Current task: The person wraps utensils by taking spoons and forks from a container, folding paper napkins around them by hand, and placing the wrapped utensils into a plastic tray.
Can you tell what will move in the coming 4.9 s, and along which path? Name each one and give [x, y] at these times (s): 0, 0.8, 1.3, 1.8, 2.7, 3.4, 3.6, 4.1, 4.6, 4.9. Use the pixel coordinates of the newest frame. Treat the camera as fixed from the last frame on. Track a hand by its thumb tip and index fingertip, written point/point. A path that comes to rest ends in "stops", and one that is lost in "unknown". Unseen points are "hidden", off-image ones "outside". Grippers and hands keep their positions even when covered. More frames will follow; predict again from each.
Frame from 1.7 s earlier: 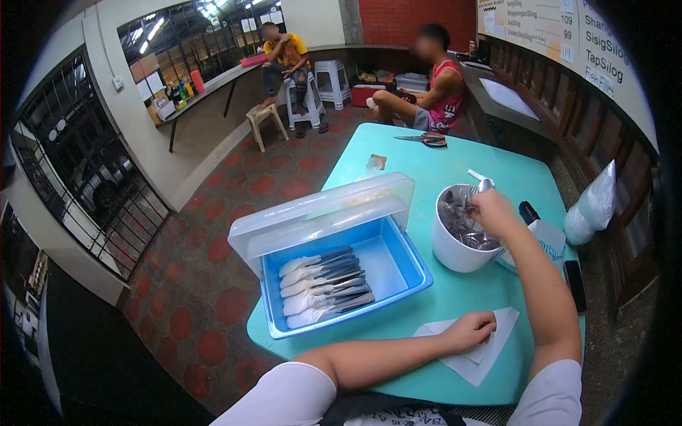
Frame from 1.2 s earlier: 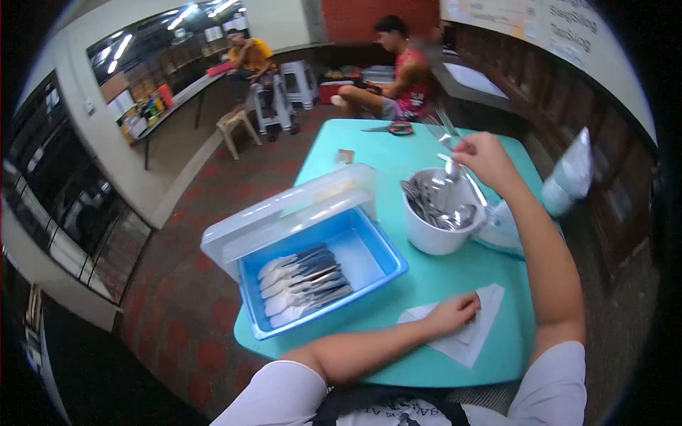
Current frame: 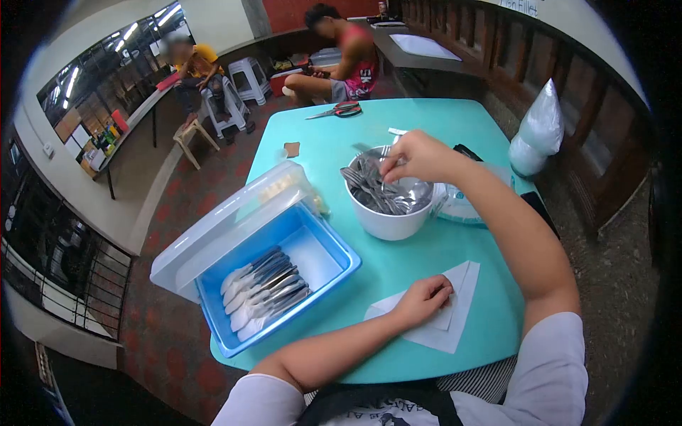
metal fork: [384, 157] [357, 193] [414, 217] [488, 252] [460, 254] [449, 277] [459, 272] [464, 267] [448, 267] [443, 270]
metal spoon: hidden hidden [368, 156] [450, 326] [426, 300] [435, 293] [448, 289] [445, 277] stops
left hand: [450, 291]/[449, 295] [448, 289]/[448, 293] [448, 288]/[448, 294] [423, 260]/[441, 272] [384, 250]/[408, 265] [385, 249]/[414, 263] [410, 254]/[435, 273] [407, 254]/[427, 263] stops
right hand: [391, 182]/[385, 174] [365, 191]/[360, 180] [368, 134]/[369, 124] [453, 283]/[457, 258] [439, 274]/[442, 276] [438, 303]/[436, 293] [452, 296]/[450, 287] [456, 273]/[460, 259] [452, 274]/[450, 261] [447, 277]/[447, 265]

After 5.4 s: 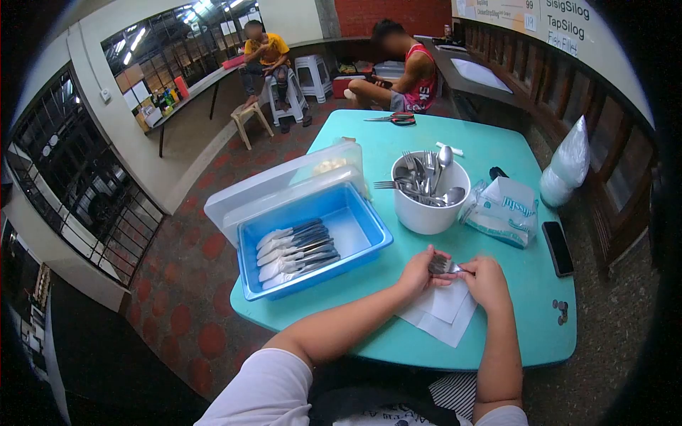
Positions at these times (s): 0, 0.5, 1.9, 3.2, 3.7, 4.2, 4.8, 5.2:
metal fork: [458, 269] [461, 275] [478, 271] [460, 303] [460, 304] [461, 303] [463, 306] [458, 310]
metal spoon: [458, 272] [461, 277] [474, 267] [459, 305] [459, 306] [461, 306] [463, 307] [458, 311]
left hand: [429, 245]/[448, 258] [438, 249]/[450, 262] [422, 279]/[428, 262] [435, 288]/[432, 267] [442, 284]/[436, 278] [445, 292]/[443, 287] [438, 297]/[434, 286] [439, 295]/[434, 288]
right hand: [463, 276]/[463, 268] [462, 282]/[462, 274] [482, 276]/[480, 285] [462, 315]/[468, 314] [467, 311]/[467, 313] [468, 313]/[469, 315] [468, 312]/[470, 315] [461, 315]/[466, 322]

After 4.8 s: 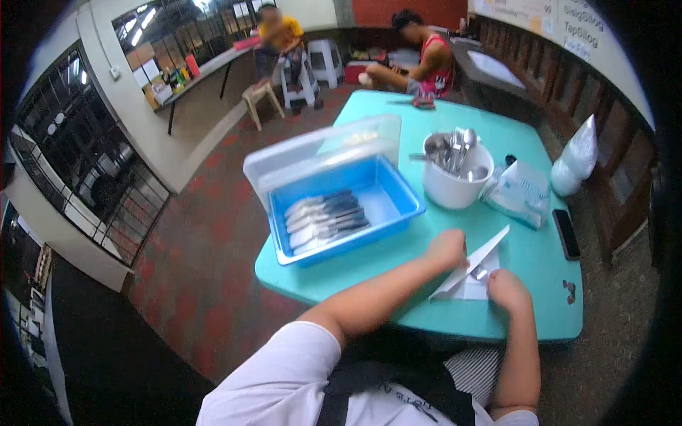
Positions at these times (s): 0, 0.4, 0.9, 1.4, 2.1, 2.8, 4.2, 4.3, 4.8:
metal fork: [486, 277] [483, 279] [483, 254] [462, 213] [476, 267] [475, 294] [490, 275] stops
metal spoon: [486, 278] [483, 280] [483, 255] [462, 214] [477, 269] [476, 296] [491, 277] stops
white paper napkin: [472, 273] [471, 269] [474, 239] [470, 186] [459, 241] [459, 271] [465, 254] stops
left hand: [463, 268]/[459, 257] [464, 266]/[460, 259] [467, 238]/[465, 232] [453, 196]/[449, 190] [462, 231]/[461, 228] [467, 258]/[465, 255] [463, 235]/[468, 234] stops
right hand: [491, 282]/[492, 287] [487, 283]/[490, 291] [486, 262]/[484, 267] [467, 221]/[463, 231] [485, 238]/[488, 247] [476, 252]/[473, 243] [484, 220]/[480, 214] [476, 231]/[470, 227] [478, 235]/[474, 232]

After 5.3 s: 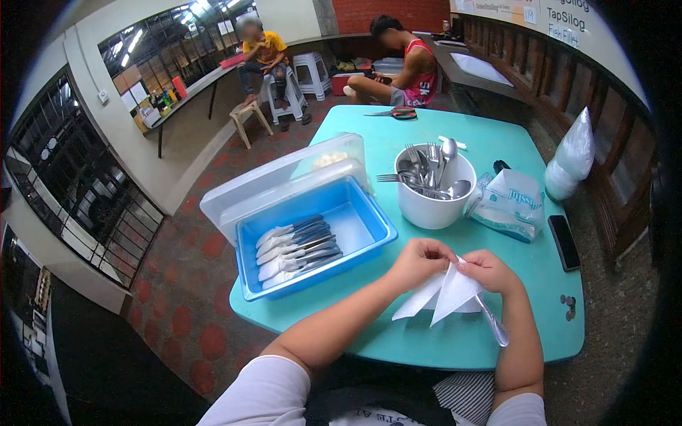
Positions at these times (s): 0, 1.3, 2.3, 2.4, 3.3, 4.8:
metal fork: [485, 309] [492, 301] [469, 218] [469, 221] [490, 243] hidden
metal spoon: [486, 311] [493, 303] [470, 219] [470, 222] [492, 244] hidden
white paper napkin: [445, 292] [452, 308] [445, 240] [445, 240] [452, 245] [463, 289]
left hand: [449, 266]/[453, 262] [447, 288]/[445, 292] [434, 240]/[434, 248] [435, 242]/[434, 249] [442, 254]/[438, 261] [453, 272]/[448, 278]
right hand: [458, 268]/[456, 278] [456, 285]/[457, 294] [440, 269]/[440, 247] [443, 265]/[442, 248] [449, 256]/[453, 253] [458, 276]/[462, 271]

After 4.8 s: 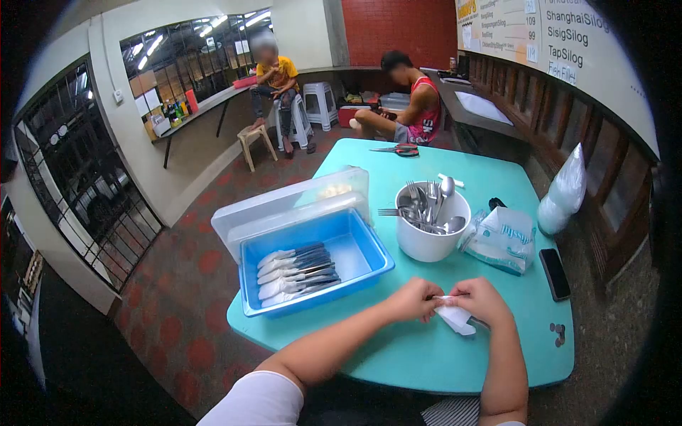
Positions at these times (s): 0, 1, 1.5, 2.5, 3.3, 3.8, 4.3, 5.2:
metal fork: hidden [485, 252] [494, 256] [490, 259] [491, 295] [477, 305] [463, 313] hidden
metal spoon: hidden [487, 254] [495, 258] [491, 260] hidden hidden [464, 315] hidden
white paper napkin: [454, 316] [454, 261] [463, 268] [452, 259] [444, 284] [437, 287] [445, 292] [423, 310]
left hand: [445, 301]/[439, 307] [434, 270]/[436, 268] [441, 279]/[444, 275] [436, 272]/[435, 274] [437, 287]/[433, 289] [432, 288]/[430, 290] [428, 284]/[434, 276] [425, 325]/[421, 320]
right hand: [449, 305]/[453, 300] [432, 291]/[426, 278] [465, 272]/[452, 262] [451, 285]/[446, 277] [444, 292]/[450, 286] [448, 297]/[448, 291] [451, 288]/[442, 285] [433, 312]/[434, 311]

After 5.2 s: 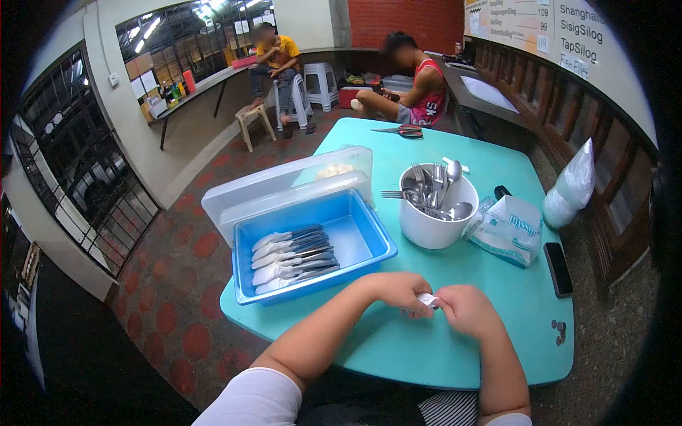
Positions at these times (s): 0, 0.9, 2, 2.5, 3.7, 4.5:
white paper napkin: [426, 301] [435, 291] [436, 290] hidden [429, 286] [442, 282]
left hand: [429, 317]/[424, 311] [425, 294]/[428, 290] [427, 291]/[431, 289] [427, 291]/[425, 290] [424, 289]/[430, 282] [436, 289]/[436, 280]
right hand: [437, 304]/[438, 303] [439, 296]/[440, 295] [440, 293]/[437, 299] [440, 291]/[441, 292] [440, 287]/[442, 288] [450, 284]/[449, 285]

